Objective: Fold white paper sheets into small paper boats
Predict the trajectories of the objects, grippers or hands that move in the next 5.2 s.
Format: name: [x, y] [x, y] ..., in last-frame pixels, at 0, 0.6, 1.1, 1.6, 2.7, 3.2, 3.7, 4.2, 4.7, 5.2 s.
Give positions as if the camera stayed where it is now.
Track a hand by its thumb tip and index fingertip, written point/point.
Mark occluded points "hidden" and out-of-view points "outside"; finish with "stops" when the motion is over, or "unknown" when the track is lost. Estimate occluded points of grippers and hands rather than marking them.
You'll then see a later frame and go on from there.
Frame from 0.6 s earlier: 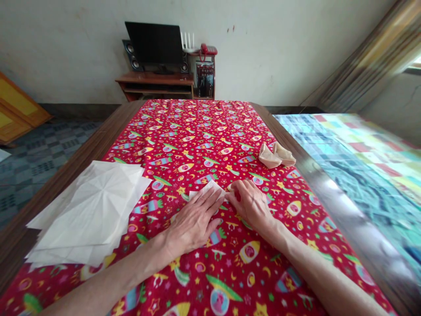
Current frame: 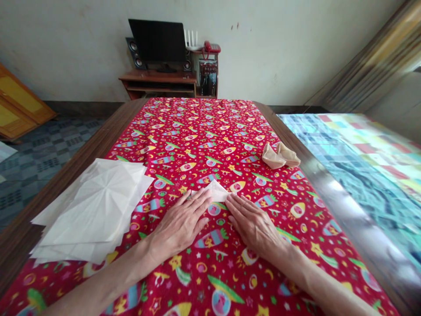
small folded white paper: [214, 192] [213, 190] [214, 187] [209, 178] [208, 198] [211, 202] stops
left hand: [205, 218]/[215, 200] [204, 201]/[211, 191] [204, 196]/[211, 190] [207, 189]/[193, 163] [200, 191]/[210, 185] [201, 197]/[212, 194] [202, 201]/[212, 192] [201, 211]/[208, 207] [201, 206]/[201, 210] [205, 213]/[208, 214]
right hand: [233, 218]/[223, 203] [219, 201]/[216, 200] [220, 201]/[216, 199] [219, 185]/[220, 189] [218, 196]/[211, 187] [216, 196]/[215, 196] [224, 200]/[218, 193] [225, 208]/[217, 202] [223, 209]/[219, 205] [220, 210]/[213, 206]

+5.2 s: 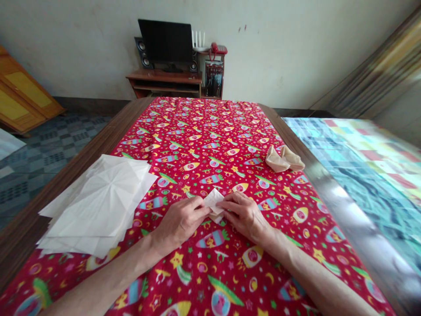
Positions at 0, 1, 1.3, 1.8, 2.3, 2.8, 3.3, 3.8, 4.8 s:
left hand: [206, 213]/[209, 214] [204, 202]/[200, 206] [204, 201]/[198, 205] [208, 207]/[213, 197] [208, 218]/[219, 201] [203, 220]/[215, 202] [199, 207]/[203, 205] [211, 196]/[205, 204] [206, 199]/[213, 185]
right hand: [222, 210]/[216, 206] [222, 200]/[227, 205] [221, 197]/[229, 203] [221, 198]/[229, 203] [223, 198]/[226, 201] [229, 228]/[218, 208] [235, 217]/[220, 207] [215, 213]/[214, 199] [222, 207]/[217, 208]

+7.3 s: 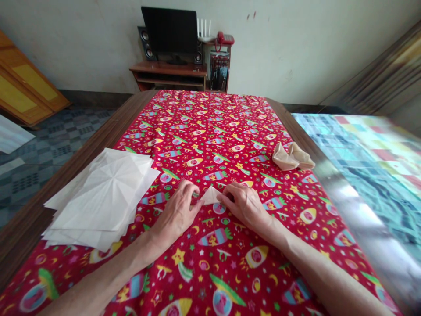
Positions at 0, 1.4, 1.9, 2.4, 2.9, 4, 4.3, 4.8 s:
small folded white paper: [211, 197] [215, 195] [216, 196] [210, 198] [209, 197] [214, 186] [215, 186] [214, 198]
left hand: [201, 198]/[203, 195] [194, 213]/[217, 198] [192, 213]/[218, 198] [182, 216]/[204, 201] [196, 205]/[204, 194] [213, 191]/[221, 179] [210, 192]/[221, 176] [206, 194]/[217, 185]
right hand: [220, 196]/[226, 200] [230, 198]/[232, 200] [226, 200]/[222, 200] [220, 205]/[217, 198] [218, 201]/[217, 199] [219, 192]/[218, 194] [219, 191]/[217, 187] [223, 199]/[218, 194]

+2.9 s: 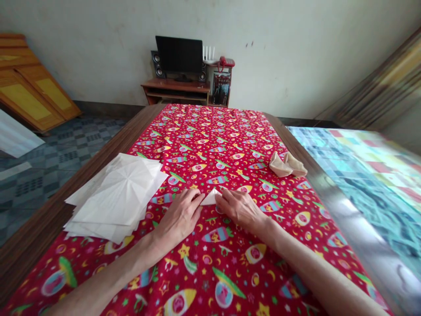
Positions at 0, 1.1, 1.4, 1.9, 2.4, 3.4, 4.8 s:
small folded white paper: [212, 198] [217, 188] [218, 188] [216, 199] [217, 203] stops
left hand: [200, 206]/[208, 196] [216, 193]/[223, 181] [213, 194]/[223, 179] [209, 196]/[219, 187] [213, 206]/[216, 208] [212, 202]/[209, 204] [211, 202]/[204, 205]
right hand: [220, 202]/[219, 201] [222, 193]/[220, 196] [222, 193]/[219, 190] [225, 201]/[220, 196] [227, 207]/[221, 205] [221, 204]/[224, 206] [222, 203]/[227, 206]

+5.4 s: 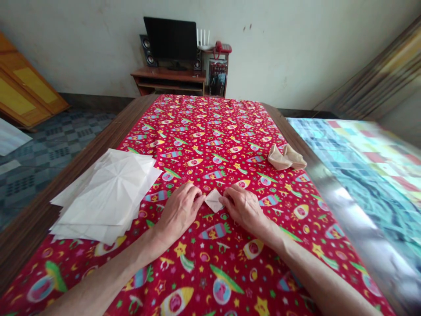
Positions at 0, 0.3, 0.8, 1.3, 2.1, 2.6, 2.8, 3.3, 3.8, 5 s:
small folded white paper: [214, 201] [215, 195] [218, 191] [217, 190] [216, 201] stops
left hand: [205, 197]/[201, 199] [213, 199]/[207, 202] [207, 196]/[207, 198] [212, 193]/[215, 193] [211, 205]/[213, 205] [213, 208]/[213, 209] [212, 208]/[213, 208] [209, 217]/[214, 213] [216, 212]/[215, 210] [211, 198]/[206, 203]
right hand: [222, 197]/[226, 201] [220, 196]/[224, 204] [220, 199]/[218, 189] [227, 194]/[220, 191] [225, 205]/[220, 203] [225, 209]/[219, 206] [224, 211]/[218, 210] [226, 215]/[217, 212] [222, 213]/[218, 208] [222, 198]/[226, 203]

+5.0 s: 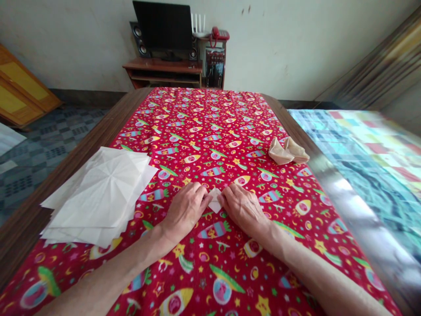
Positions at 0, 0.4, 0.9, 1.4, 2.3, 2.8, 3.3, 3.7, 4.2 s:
small folded white paper: [215, 200] [215, 200] [215, 200] [215, 200] [218, 205] [219, 201] [217, 187] [216, 193] [221, 193]
left hand: [210, 196]/[205, 201] [210, 196]/[207, 198] [213, 198]/[204, 199] [208, 197]/[201, 195] [215, 194]/[215, 195] [214, 190]/[212, 194] [197, 178]/[195, 181] [194, 187]/[196, 186] [198, 203]/[225, 190]
right hand: [221, 195]/[225, 200] [221, 195]/[225, 200] [220, 196]/[226, 198] [223, 197]/[230, 198] [221, 194]/[220, 198] [228, 189]/[229, 199] [238, 185]/[238, 190] [238, 189]/[239, 195] [237, 190]/[238, 195]

